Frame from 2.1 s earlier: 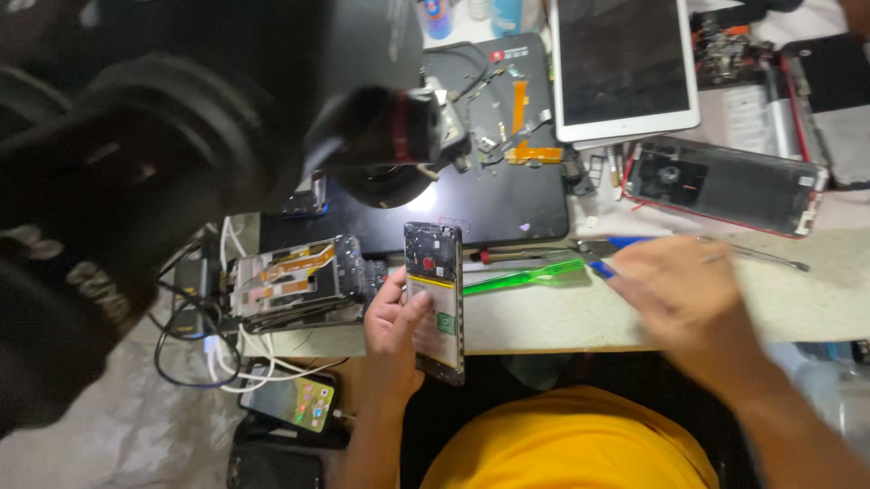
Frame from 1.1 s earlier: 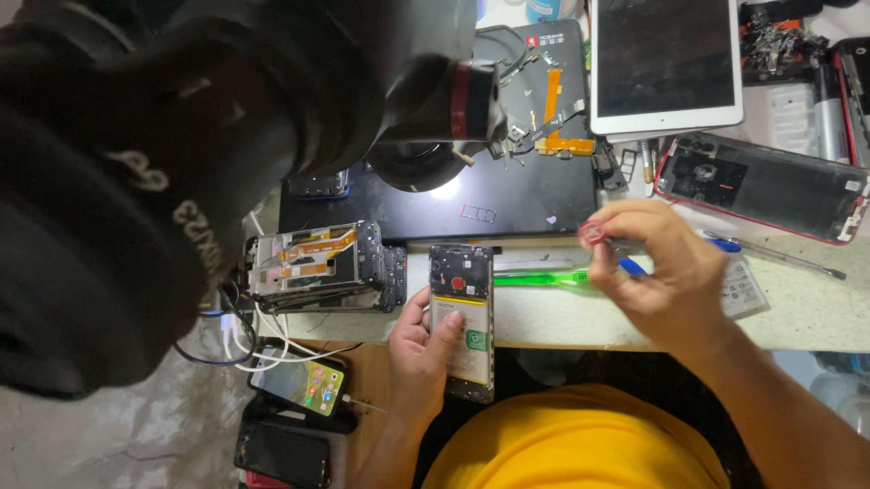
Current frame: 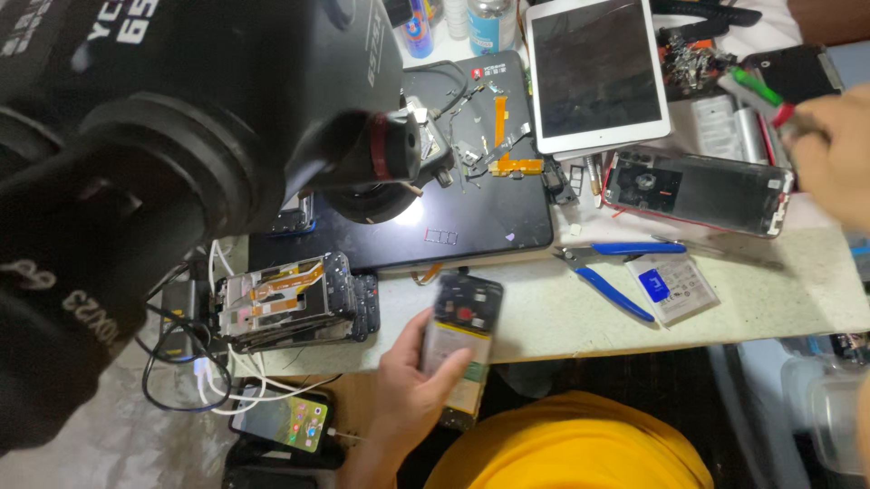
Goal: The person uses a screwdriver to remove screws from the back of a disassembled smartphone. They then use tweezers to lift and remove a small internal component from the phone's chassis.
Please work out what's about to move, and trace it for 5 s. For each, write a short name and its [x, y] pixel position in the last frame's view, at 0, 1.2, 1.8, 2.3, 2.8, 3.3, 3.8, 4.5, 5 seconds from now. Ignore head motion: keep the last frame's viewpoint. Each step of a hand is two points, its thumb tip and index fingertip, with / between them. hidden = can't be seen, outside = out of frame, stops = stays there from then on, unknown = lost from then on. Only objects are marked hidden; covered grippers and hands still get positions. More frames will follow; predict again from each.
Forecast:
opened smartphone with exposed battery: [459, 346] [525, 299] [532, 304] stops
red-capped precision screwdriver: [780, 117] [652, 313] [696, 275] [646, 261] [622, 262] [599, 265] hidden hidden [595, 264]
green toothbrush bunched with metal tweezers: [754, 92] [737, 135] stops
blue-handled cutting pliers: [609, 266] [664, 277] [737, 258] stops
white phone battery with blue sticker: [673, 288] [663, 262] [654, 282] [654, 282] [654, 282] hidden hidden hidden hidden
left hand: [466, 353]/[451, 311] [525, 335]/[499, 272] [532, 341]/[520, 282] [528, 353]/[522, 295] [529, 351]/[524, 299] [528, 350]/[523, 297] [530, 350]/[524, 297] [530, 346]/[523, 295] [530, 343]/[521, 290]
right hand: [797, 137]/[783, 128] [650, 315]/[666, 300] [689, 281]/[677, 273] [623, 271]/[652, 223] [601, 278]/[619, 227] [578, 282]/[593, 245] [583, 279]/[588, 252] [586, 286]/[579, 256] [585, 283]/[583, 242]

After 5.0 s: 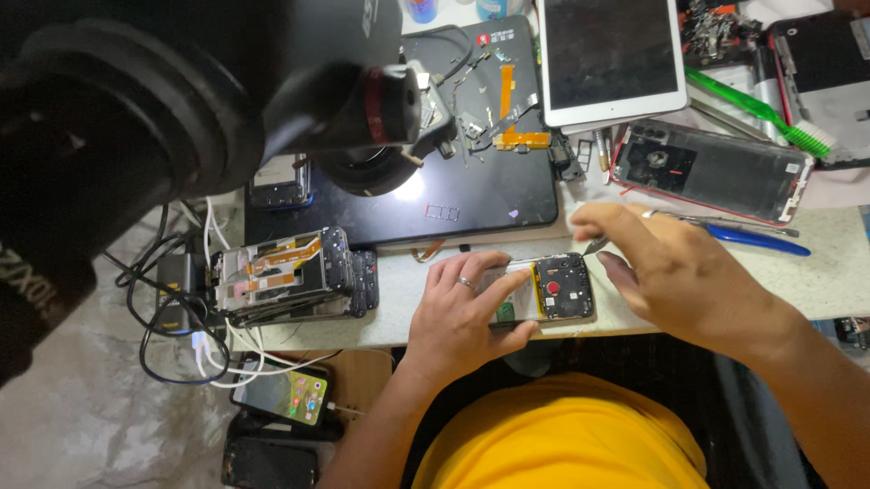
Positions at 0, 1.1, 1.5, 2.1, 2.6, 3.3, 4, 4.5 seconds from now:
left hand: [530, 324]/[523, 271] [535, 291]/[529, 277] [540, 288]/[535, 276] [537, 288]/[532, 276] stops
right hand: [589, 264]/[588, 221] [602, 260]/[601, 212] [599, 260]/[600, 211] [594, 263]/[599, 213] [590, 269]/[591, 224] [588, 265]/[591, 215] [600, 256]/[613, 204] [594, 262]/[603, 212]

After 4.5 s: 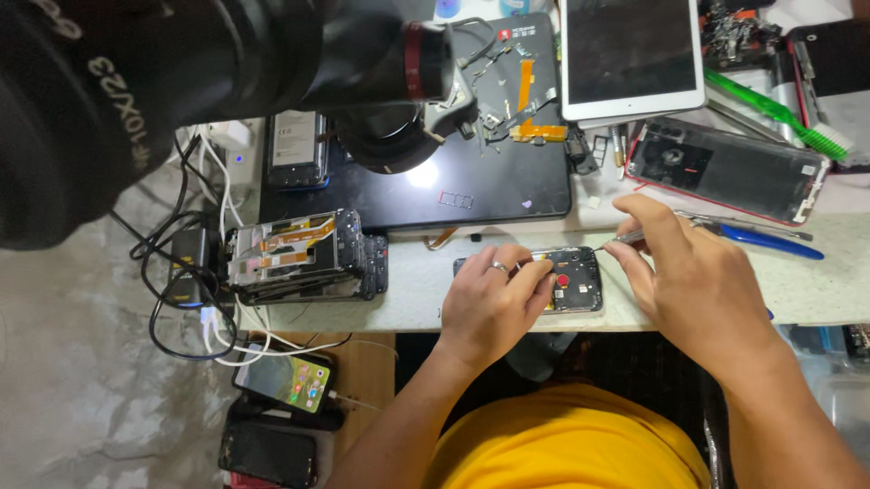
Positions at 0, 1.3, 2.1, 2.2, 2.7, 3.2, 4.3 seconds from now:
red-capped precision screwdriver: [629, 238] [670, 262] [637, 251] [640, 250] [624, 249] [610, 241] [587, 227]
right hand: [612, 254]/[625, 202] [648, 266]/[697, 245] [619, 258]/[661, 219] [618, 256]/[660, 219] [605, 261]/[635, 226] [593, 255]/[608, 217] [575, 237]/[595, 205]

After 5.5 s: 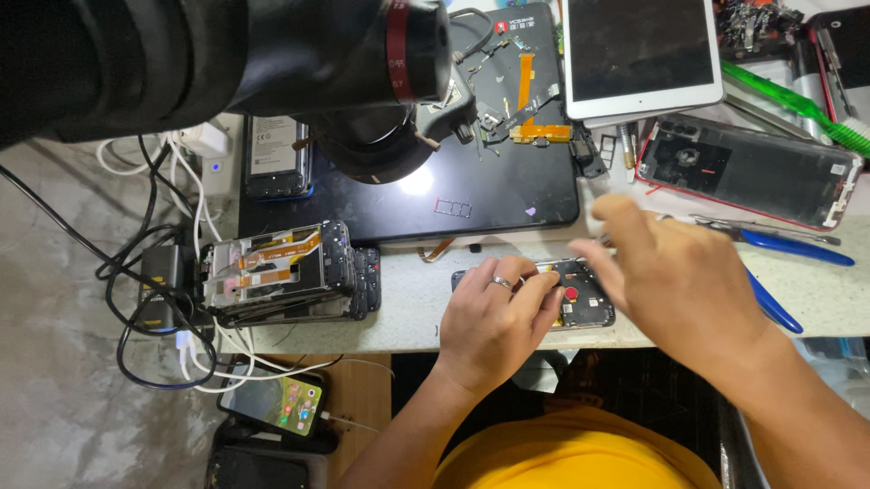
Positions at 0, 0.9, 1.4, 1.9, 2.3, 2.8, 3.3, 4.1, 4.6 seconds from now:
red-capped precision screwdriver: [601, 244] [610, 246] [607, 246] [628, 246] [646, 248] [658, 246] [702, 263] [712, 284] [694, 302]
left hand: [559, 292]/[551, 280] [558, 291]/[553, 278] [556, 293]/[553, 277] [556, 292]/[553, 276] [557, 292]/[552, 276] [549, 282]/[550, 273] [559, 259]/[550, 259] [615, 235]/[602, 225] [699, 164]/[689, 163]
right hand: [581, 258]/[606, 217] [584, 256]/[607, 211] [593, 258]/[609, 209] [603, 261]/[630, 217] [622, 254]/[671, 220] [631, 248]/[681, 224] [677, 264]/[737, 243] [683, 284]/[750, 270] [666, 298]/[730, 292]

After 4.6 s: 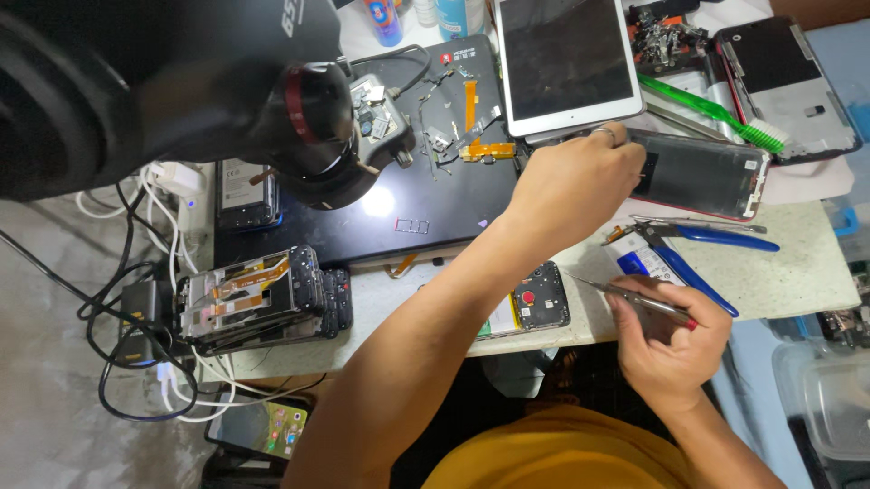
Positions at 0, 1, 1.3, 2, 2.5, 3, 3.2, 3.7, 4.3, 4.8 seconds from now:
red-capped precision screwdriver: [642, 300] [562, 278] [540, 276] [502, 275] [511, 267] [521, 259] [506, 266] [516, 263] [536, 276] [544, 288]
left hand: [632, 170]/[623, 169] [524, 358]/[490, 282] [523, 356]/[491, 282] [522, 348]/[492, 281] stops
right hand: [618, 298]/[671, 288] [544, 285]/[579, 256] [527, 290]/[535, 260] [507, 284]/[500, 262] [500, 269]/[513, 253] [507, 265]/[525, 247] [502, 275]/[502, 251] [510, 279]/[508, 241] [530, 296]/[530, 257] [537, 307]/[541, 269]

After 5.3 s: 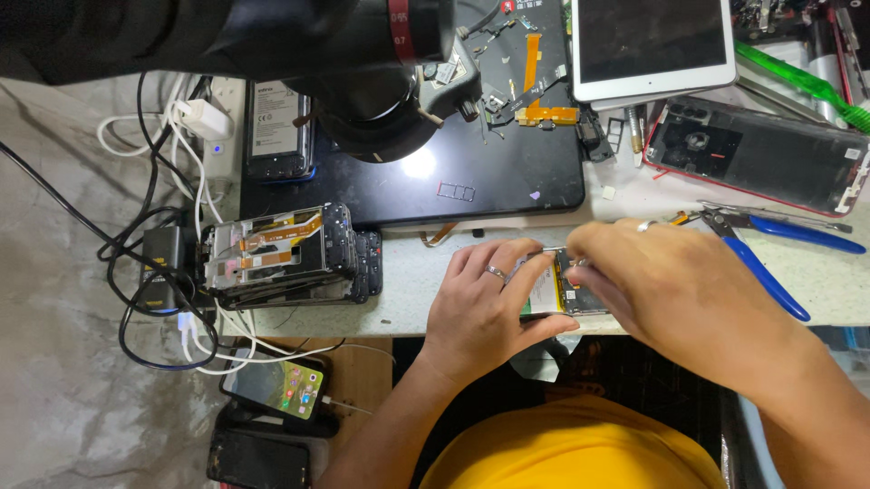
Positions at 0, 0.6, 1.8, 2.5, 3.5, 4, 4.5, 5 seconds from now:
red-capped precision screwdriver: [578, 265] hidden [591, 254] [578, 273] [605, 297] hidden hidden hidden
right hand: [576, 280]/[591, 251] [571, 275]/[578, 234] [574, 275]/[591, 241] [575, 289]/[581, 249] [602, 315]/[601, 281] [580, 314]/[588, 285] [580, 321]/[585, 289] [583, 320]/[579, 288]

